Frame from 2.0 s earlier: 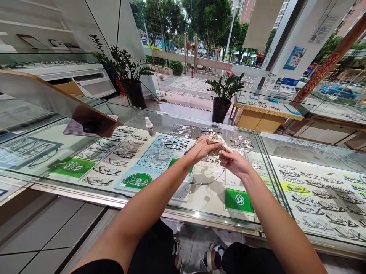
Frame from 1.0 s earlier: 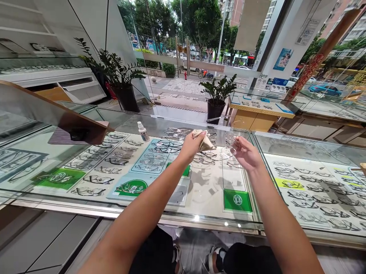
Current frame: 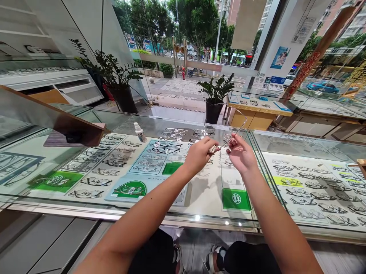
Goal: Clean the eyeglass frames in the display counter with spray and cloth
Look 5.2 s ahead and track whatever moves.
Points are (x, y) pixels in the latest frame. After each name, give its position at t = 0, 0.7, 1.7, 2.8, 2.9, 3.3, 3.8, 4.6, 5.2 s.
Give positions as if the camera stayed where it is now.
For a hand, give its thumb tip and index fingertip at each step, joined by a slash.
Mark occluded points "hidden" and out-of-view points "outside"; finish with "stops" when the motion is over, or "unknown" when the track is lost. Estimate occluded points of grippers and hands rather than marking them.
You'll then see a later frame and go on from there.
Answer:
thin metal-framed eyeglasses: (225, 144) (224, 135) (229, 117) (237, 88) (237, 87) (237, 87) (235, 87) (237, 87) (241, 87)
beige cleaning cloth: (213, 148) (201, 145) (198, 129) (201, 93) (201, 92) (201, 92) (198, 92) (200, 92) (203, 93)
left hand: (218, 148)/(219, 147) (207, 132)/(206, 141) (205, 118)/(205, 118) (214, 81)/(215, 79) (214, 83)/(216, 79) (214, 83)/(215, 80) (209, 80)/(210, 79) (212, 80)/(212, 78) (217, 81)/(218, 78)
right hand: (235, 135)/(233, 135) (244, 133)/(244, 124) (253, 121)/(251, 116) (267, 91)/(264, 88) (267, 91)/(265, 89) (267, 91)/(265, 89) (267, 91)/(264, 89) (269, 91)/(265, 88) (271, 91)/(267, 88)

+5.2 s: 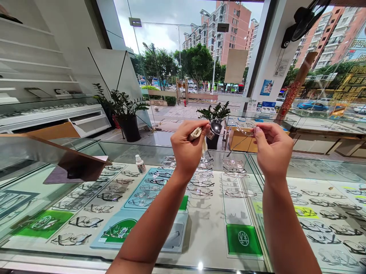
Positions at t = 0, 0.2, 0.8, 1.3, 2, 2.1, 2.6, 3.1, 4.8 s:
thin metal-framed eyeglasses: (231, 128) (232, 128) (230, 127) (231, 127) (231, 127) (231, 127) (226, 144) (220, 173) (234, 175)
beige cleaning cloth: (198, 136) (199, 138) (198, 135) (197, 136) (198, 135) (199, 134) (197, 144) (196, 170) (208, 205)
left hand: (210, 126)/(211, 124) (211, 128)/(213, 125) (207, 124)/(206, 123) (207, 125)/(208, 124) (207, 125)/(207, 124) (209, 125)/(207, 125) (209, 140)/(207, 141) (207, 170)/(203, 169) (216, 187)/(214, 184)
right hand: (257, 128)/(254, 126) (257, 128)/(255, 125) (257, 128)/(255, 126) (259, 128)/(256, 124) (258, 127)/(255, 125) (255, 127)/(253, 126) (246, 141)/(244, 142) (236, 167)/(237, 167) (234, 171)/(234, 171)

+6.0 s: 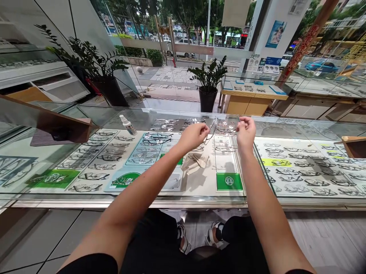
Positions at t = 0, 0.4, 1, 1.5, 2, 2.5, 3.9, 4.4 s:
thin metal-framed eyeglasses: (220, 128) (243, 133) (249, 131) (242, 128) (225, 124) (204, 132) (206, 129) (209, 133)
left hand: (210, 131)/(209, 134) (226, 136)/(228, 136) unknown
right hand: (241, 119)/(240, 119) (276, 115)/(263, 121) (282, 113)/(258, 118) (277, 111)/(256, 120) (256, 112)/(245, 126) (205, 134)/(207, 137) (216, 130)/(216, 127) (212, 131)/(214, 134)

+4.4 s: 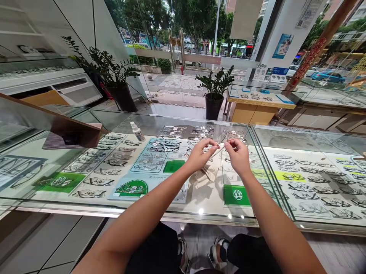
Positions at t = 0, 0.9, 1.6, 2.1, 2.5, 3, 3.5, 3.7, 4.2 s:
thin metal-framed eyeglasses: (222, 144) (209, 135) (214, 136) (219, 144) (229, 138) (231, 136) (234, 134) (234, 135) (218, 147)
small white spray bottle: (137, 132) (137, 132) (137, 132) (137, 132) (137, 132) (136, 132) (169, 121) (198, 141) (205, 144)
left hand: (218, 147)/(218, 148) (207, 134)/(204, 137) (211, 138)/(209, 140) (219, 147)/(219, 148) (184, 125)/(183, 120) (144, 135)/(133, 131) (173, 118)/(175, 123) (193, 124)/(201, 142) (211, 138)/(210, 147)
right hand: (225, 142)/(226, 146) (234, 138)/(234, 142) (235, 139)/(237, 139) (217, 149)/(214, 145) (225, 145)/(221, 144) (229, 143)/(225, 145) (234, 141)/(228, 142) (231, 142)/(226, 144) (220, 148)/(216, 155)

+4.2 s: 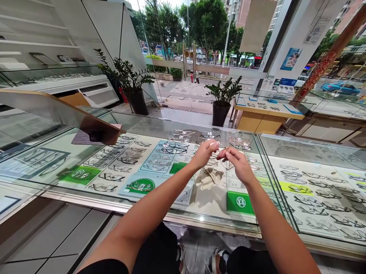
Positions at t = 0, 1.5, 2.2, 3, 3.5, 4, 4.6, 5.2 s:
thin metal-framed eyeglasses: (224, 151) (240, 142) (242, 141) (241, 141) (239, 141) (242, 140) (239, 144) (237, 145)
beige cleaning cloth: (209, 177) (209, 177) (209, 177) (212, 175) (213, 166) (214, 159) (214, 149) (217, 147)
small white spray bottle: (212, 148) (154, 125) (150, 134) stops
left hand: (218, 143)/(216, 151) (161, 125)/(159, 124) (156, 135)/(151, 133) (210, 175)/(216, 175) (217, 159)/(217, 158) (218, 147)/(215, 152) (213, 135)/(208, 140) (216, 137)/(211, 141)
right hand: (226, 152)/(222, 158) (239, 144)/(234, 149) (238, 145)/(234, 148) (241, 143)/(237, 146) (242, 143)/(238, 146) (242, 143)/(238, 146) (235, 147)/(231, 152) (233, 148)/(228, 153)

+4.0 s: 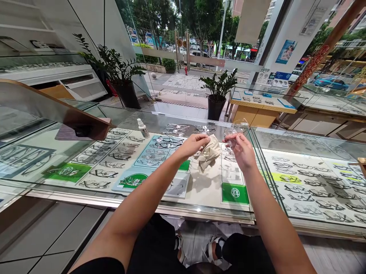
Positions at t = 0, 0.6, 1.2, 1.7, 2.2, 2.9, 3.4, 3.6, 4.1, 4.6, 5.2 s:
thin metal-framed eyeglasses: (236, 132) (233, 136) (231, 137) (235, 133) (225, 139) (218, 148) (215, 145) stops
beige cleaning cloth: (209, 152) (208, 142) (211, 140) (209, 143) (209, 143) (214, 139) (217, 138) stops
left hand: (212, 140)/(209, 145) (207, 128)/(203, 134) (210, 130)/(205, 134) (205, 127)/(202, 132) (208, 132)/(199, 137) (215, 136)/(208, 136) (218, 144)/(213, 146) (216, 140)/(215, 144) (218, 142)/(217, 142) (215, 137)/(214, 142) (217, 146)/(217, 144)
right hand: (236, 135)/(232, 139) (229, 140)/(225, 145) (227, 141)/(222, 145) (234, 137)/(229, 140) (221, 145)/(216, 149) (215, 148)/(212, 154) (215, 150)/(212, 154) (216, 149)/(213, 154) (216, 149)/(213, 154) (216, 149)/(211, 154) (217, 150)/(214, 156)

